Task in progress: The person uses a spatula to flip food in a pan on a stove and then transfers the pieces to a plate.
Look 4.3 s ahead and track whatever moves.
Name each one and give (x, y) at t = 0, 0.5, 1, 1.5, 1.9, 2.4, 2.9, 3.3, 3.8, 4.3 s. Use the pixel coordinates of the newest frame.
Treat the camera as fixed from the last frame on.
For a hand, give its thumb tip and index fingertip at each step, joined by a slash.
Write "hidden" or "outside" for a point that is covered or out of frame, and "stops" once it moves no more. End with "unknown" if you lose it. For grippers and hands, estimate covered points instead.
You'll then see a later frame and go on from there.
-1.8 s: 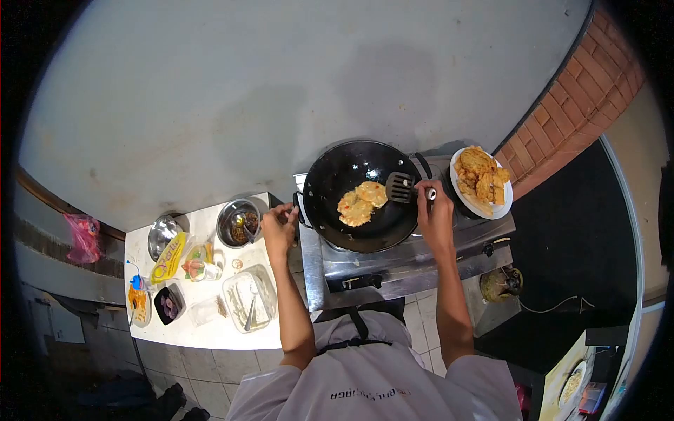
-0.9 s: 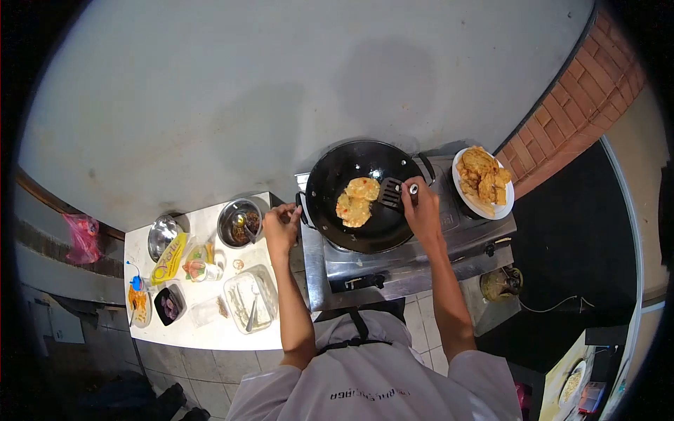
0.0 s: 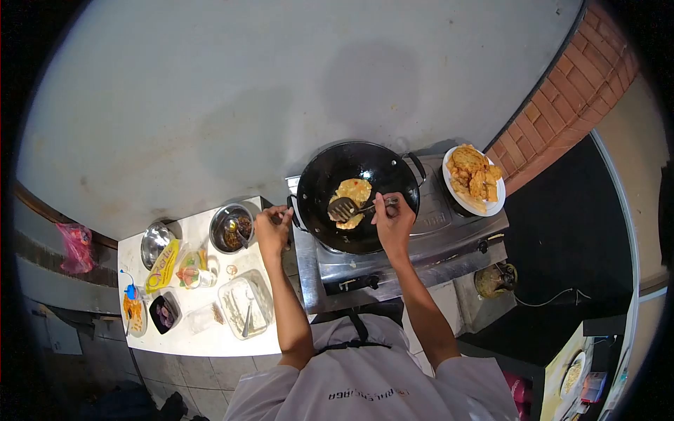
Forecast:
slotted metal spatula: (360, 208) (374, 214) (375, 215) (374, 216) (375, 217) (380, 217) (381, 220) (382, 218) (400, 206) (400, 211)
left hand: (292, 211)/(284, 208) (291, 211)/(283, 209) (292, 210)/(283, 207) (290, 211)/(282, 207) (290, 210)/(283, 208) (290, 209)/(282, 207) (280, 208)/(272, 207) (288, 214)/(278, 211) (300, 237)/(290, 236) (295, 252)/(283, 249)
right hand: (379, 197)/(381, 203) (391, 200)/(394, 204) (388, 204)/(391, 210) (390, 204)/(393, 209) (393, 206)/(395, 210) (404, 205)/(405, 210) (399, 206)/(402, 211) (399, 203)/(401, 208) (415, 192)/(418, 197) (403, 192)/(411, 198)

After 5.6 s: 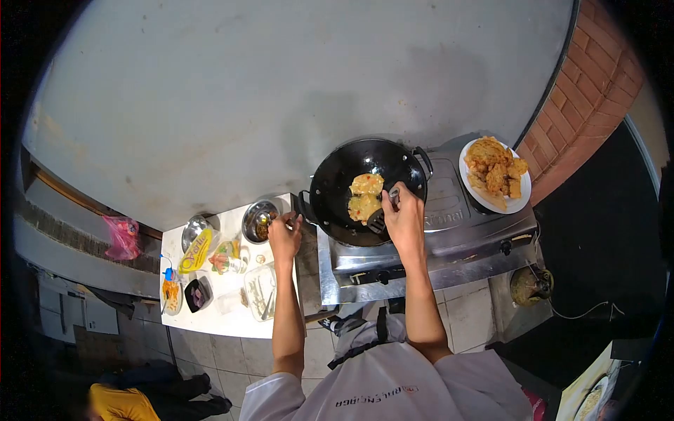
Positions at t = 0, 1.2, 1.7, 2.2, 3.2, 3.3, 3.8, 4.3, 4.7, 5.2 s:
left hand: (299, 218)/(292, 213) (308, 224)/(302, 223) (304, 228)/(300, 226) (303, 222)/(298, 220) (301, 209)/(295, 211) stops
right hand: (386, 194)/(394, 195) (395, 197)/(403, 205) (390, 200)/(398, 203) (397, 193)/(403, 199) (403, 190)/(407, 195) (403, 190)/(407, 195) (401, 189)/(407, 193) (401, 189)/(407, 195) (404, 184)/(409, 190) (397, 189)/(402, 195)

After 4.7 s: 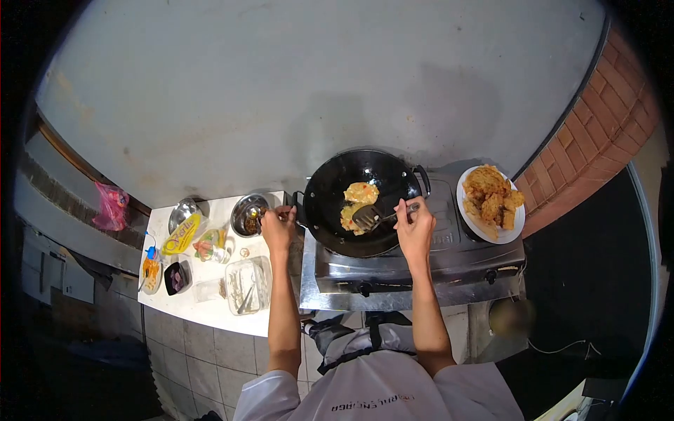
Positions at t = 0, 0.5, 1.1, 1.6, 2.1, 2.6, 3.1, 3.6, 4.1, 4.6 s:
slotted metal spatula: (384, 217) (379, 221) (379, 210) (377, 195) (380, 197) (380, 198) (379, 196) (387, 190) (390, 198) (390, 198)
right hand: (401, 201)/(405, 208) (393, 204)/(397, 212) (399, 193)/(402, 202) (388, 185)/(393, 189) (391, 185)/(397, 188) (389, 188)/(395, 189) (387, 186)/(393, 188) (406, 175)/(409, 180) (403, 186)/(407, 189) (401, 187)/(406, 188)

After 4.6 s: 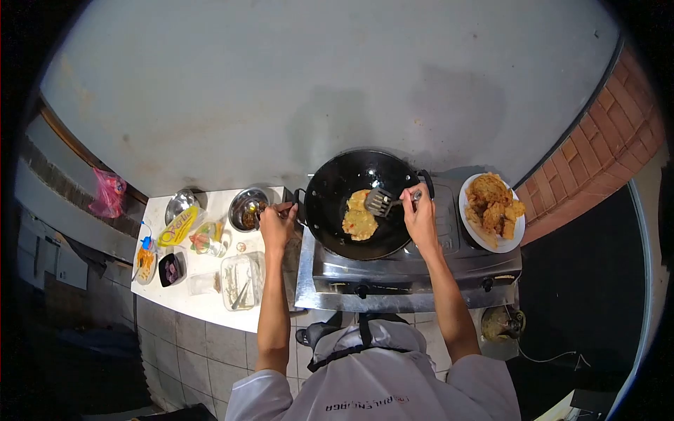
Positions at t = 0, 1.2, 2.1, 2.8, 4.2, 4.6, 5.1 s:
slotted metal spatula: (394, 202) (388, 197) (378, 189) (378, 208) (370, 184) (371, 202) (376, 199)
round yellow fritter with red flecks: (361, 201) (351, 200) (344, 202) (336, 214) (347, 210) (348, 208) (351, 205)
ragged yellow fritter: (359, 224) (356, 222) (364, 218) (362, 220) (371, 217) stops
left hand: (295, 207)/(288, 205) (295, 208)/(288, 205) (295, 208)/(288, 206) (294, 208)/(287, 206) (274, 201)/(270, 207) (288, 202)/(282, 202) (294, 205)/(289, 204)
right hand: (406, 191)/(411, 193) (395, 185)/(401, 186) (390, 179)/(392, 179) (400, 187)/(402, 192) (380, 168)/(387, 172) (383, 186)/(390, 190) (388, 186)/(395, 190)

